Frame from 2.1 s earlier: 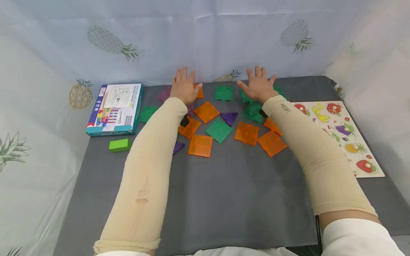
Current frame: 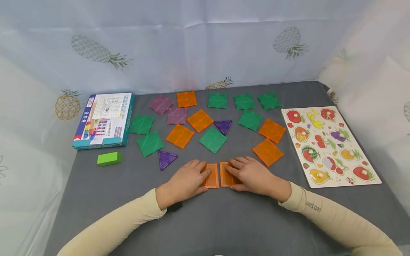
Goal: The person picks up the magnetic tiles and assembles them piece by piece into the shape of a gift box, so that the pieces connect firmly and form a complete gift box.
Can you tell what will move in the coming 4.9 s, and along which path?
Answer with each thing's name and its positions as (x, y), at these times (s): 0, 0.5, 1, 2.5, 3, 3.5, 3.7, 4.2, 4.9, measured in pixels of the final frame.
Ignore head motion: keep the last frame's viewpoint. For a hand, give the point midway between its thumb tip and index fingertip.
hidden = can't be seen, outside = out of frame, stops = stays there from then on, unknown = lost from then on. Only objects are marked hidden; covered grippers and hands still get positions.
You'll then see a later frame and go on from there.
orange square magnetic tile: (180, 136) (180, 136) (180, 136) (194, 144) (203, 154) (204, 154) (204, 153) (203, 150) (202, 146)
green square magnetic tile: (213, 139) (213, 139) (213, 139) (217, 142) (235, 144) (228, 146) (224, 152) (223, 149) (223, 145)
left hand: (209, 183) (209, 183) (210, 182) (196, 149) (211, 162) (211, 165) (211, 164) (208, 160) (205, 121)
right hand: (228, 180) (228, 182) (227, 182) (216, 145) (233, 145) (226, 148) (224, 153) (222, 161) (222, 157)

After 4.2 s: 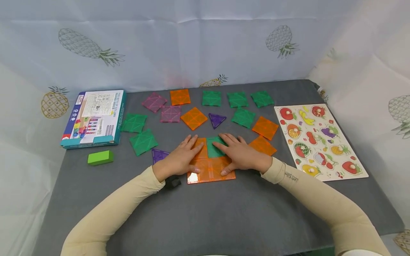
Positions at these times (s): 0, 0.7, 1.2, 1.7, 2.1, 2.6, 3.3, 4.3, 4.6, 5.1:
orange square magnetic tile: (194, 118) (197, 117) (189, 120) (179, 149) (159, 160) (176, 148) (179, 143) (174, 140) stops
green square magnetic tile: (143, 142) (143, 142) (143, 142) (143, 142) (143, 142) (143, 142) (143, 142) (147, 140) (153, 146) (171, 167)
left hand: (202, 158) (199, 118) (190, 119) (178, 143) (159, 154) (172, 148) (180, 145) (143, 143) (149, 150) (169, 172)

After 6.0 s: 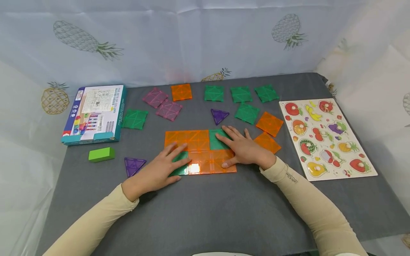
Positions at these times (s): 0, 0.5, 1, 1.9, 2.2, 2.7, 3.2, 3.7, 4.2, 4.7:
green square magnetic tile: (247, 113) (246, 112) (243, 118) (236, 134) stops
orange square magnetic tile: (270, 124) (270, 124) (270, 124) (270, 124) (270, 124) (267, 122) (268, 120) (248, 140) (243, 151) (239, 154)
right hand: (219, 150) (245, 115) (247, 120) (242, 137) (241, 134) (266, 123) (267, 121) (247, 145) (241, 158) (238, 161)

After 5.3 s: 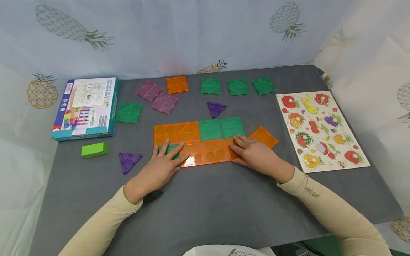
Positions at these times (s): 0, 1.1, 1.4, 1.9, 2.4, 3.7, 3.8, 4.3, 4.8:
purple square magnetic tile: (165, 103) (166, 102) (169, 103) (172, 106) (171, 108) (182, 111) (185, 112) (189, 113) (189, 113)
green square magnetic tile: (210, 85) (210, 85) (210, 85) (210, 85) (210, 86) (209, 110) stops
purple triangle magnetic tile: (216, 109) (214, 109) (220, 105) (241, 102) (264, 100) stops
left hand: (184, 163) (173, 111) (170, 106) (171, 108) (171, 113) (181, 116) (184, 117) (188, 117) (189, 119)
right hand: (232, 155) (219, 119) (221, 117) (246, 102) (211, 83) (211, 111) (211, 111) (211, 111) (215, 105)

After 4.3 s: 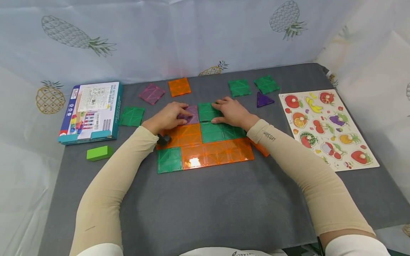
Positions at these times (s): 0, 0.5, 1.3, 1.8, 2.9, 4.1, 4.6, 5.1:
green square magnetic tile: (239, 87) (239, 87) (236, 87) (217, 108) (194, 181) stops
orange square magnetic tile: (261, 149) (261, 149) (261, 149) (261, 149) (261, 149) (232, 155) (219, 177) (218, 177)
right hand: (212, 112) (215, 107) (237, 91) (220, 111) (199, 187) (240, 163) (226, 185) (220, 181)

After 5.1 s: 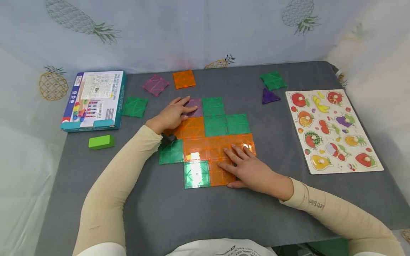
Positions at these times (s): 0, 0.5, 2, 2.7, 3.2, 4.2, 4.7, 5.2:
orange square magnetic tile: (195, 149) (197, 142) stops
orange square magnetic tile: (176, 132) (179, 125) (177, 124) (177, 124) (172, 121) (172, 116) (176, 115) (181, 110)
green square magnetic tile: (171, 152) (174, 144) (174, 143) (174, 143) (174, 143) (173, 139) (176, 138) (182, 138)
green square magnetic tile: (238, 124) (240, 118) (240, 114) stops
orange square magnetic tile: (242, 144) (244, 137) (243, 134) stops
purple square magnetic tile: (193, 107) (195, 102) (196, 102) (196, 102) (196, 102) (192, 100) (192, 98) (193, 103)
green square magnetic tile: (213, 107) (215, 101) (215, 100) (215, 100) (215, 100) (212, 97) (215, 93) (218, 100)
green square magnetic tile: (197, 174) (199, 165) stops
orange square magnetic tile: (222, 173) (223, 164) stops
orange square magnetic tile: (184, 80) (184, 80) (188, 83) (213, 80) stops
left hand: (191, 111) (193, 105) (188, 83) (211, 82) (168, 110) (155, 113) (163, 114) (179, 115)
right hand: (223, 177) (224, 169) (225, 168) unknown

